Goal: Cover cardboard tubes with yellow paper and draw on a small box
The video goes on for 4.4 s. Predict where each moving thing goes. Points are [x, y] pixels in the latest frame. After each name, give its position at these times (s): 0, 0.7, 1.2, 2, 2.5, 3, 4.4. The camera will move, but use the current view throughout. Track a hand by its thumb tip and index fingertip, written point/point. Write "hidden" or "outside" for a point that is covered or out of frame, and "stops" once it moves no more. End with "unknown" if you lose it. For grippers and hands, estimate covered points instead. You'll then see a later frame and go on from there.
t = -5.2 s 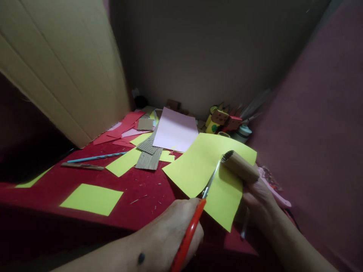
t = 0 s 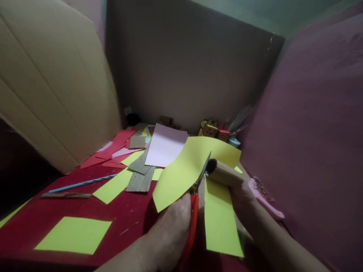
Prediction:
scissors with red and yellow handles: [196, 190] [195, 188] [190, 200] [128, 167] [125, 166] stops
brown cardboard tube: [225, 174] [223, 175] [224, 169] [222, 177] [220, 179] [217, 181] [208, 178]
large yellow paper sheet: [190, 165] [189, 165] [189, 163] [193, 179] [195, 169] [195, 165] [179, 170]
left hand: [200, 207]/[205, 212] [198, 198]/[200, 209] [193, 210]/[193, 229] [126, 173]/[124, 168] [190, 187]/[199, 181] [196, 182]/[202, 187] [201, 189]/[205, 188]
right hand: [221, 170]/[219, 159] [219, 173]/[215, 161] [220, 169]/[216, 157] [215, 175]/[211, 167] [214, 175]/[214, 167] [219, 167]/[212, 163] [209, 179]/[203, 172]

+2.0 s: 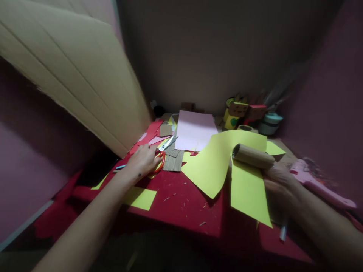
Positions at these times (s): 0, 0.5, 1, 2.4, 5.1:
scissors with red and yellow handles: [159, 152] [157, 151] [157, 151] [157, 151] [207, 202]
brown cardboard tube: [252, 156] [249, 159] [245, 161] [235, 158] [250, 161]
large yellow paper sheet: [218, 160] [219, 150] [219, 146] [203, 152] [209, 165]
left hand: [158, 156]/[156, 153] [215, 166]/[225, 161] [222, 162]/[228, 167] [227, 169]/[232, 168] [209, 237]/[215, 235]
right hand: [244, 155]/[238, 148] [242, 154]/[242, 146] [247, 146]/[239, 143] [235, 159]/[228, 153] [243, 155]/[233, 152]

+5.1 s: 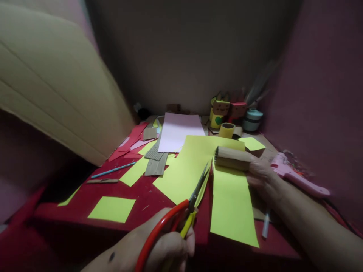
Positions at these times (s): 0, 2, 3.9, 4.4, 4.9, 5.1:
scissors with red and yellow handles: [191, 206] [204, 178] [180, 140] [153, 116] [159, 123] [157, 123]
brown cardboard tube: [233, 158] hidden [218, 123] [199, 115] [185, 109] [186, 113]
large yellow paper sheet: [193, 166] hidden [194, 132] [174, 146] stops
left hand: [185, 247]/[194, 244] [206, 185]/[210, 190] [193, 144]/[194, 161] [160, 126]/[167, 123] [162, 133]/[168, 130] [159, 132]/[162, 126]

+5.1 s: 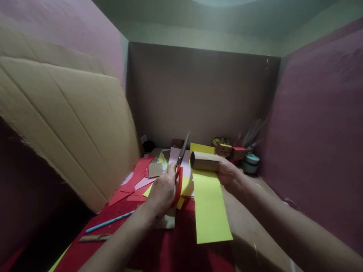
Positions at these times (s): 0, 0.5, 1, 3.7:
scissors with red and yellow handles: [178, 168] [189, 185] [194, 191] [160, 186]
brown cardboard tube: [205, 161] [221, 171] [226, 179] hidden
wide yellow paper strip: [210, 199] [214, 208] [225, 225] hidden
left hand: [177, 175]/[179, 169] [196, 199]/[196, 195] [203, 206]/[203, 206] [275, 172]/[266, 161]
right hand: [202, 159]/[195, 158] [216, 167]/[210, 164] [221, 175]/[214, 169] unknown

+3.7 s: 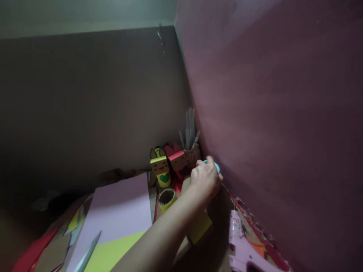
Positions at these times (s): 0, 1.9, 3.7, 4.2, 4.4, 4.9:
left hand: [219, 175]/[209, 162] [181, 270]/[188, 254] outside outside outside outside

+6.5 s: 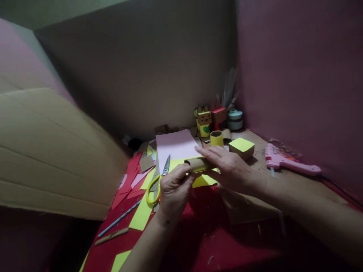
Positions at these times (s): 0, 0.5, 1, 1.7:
pink hot glue gun: [286, 162] [286, 162] [286, 162] [278, 154]
right hand: [204, 169]/[196, 149] [213, 163]/[214, 161] [216, 155]/[215, 160] [287, 161]/[279, 148]

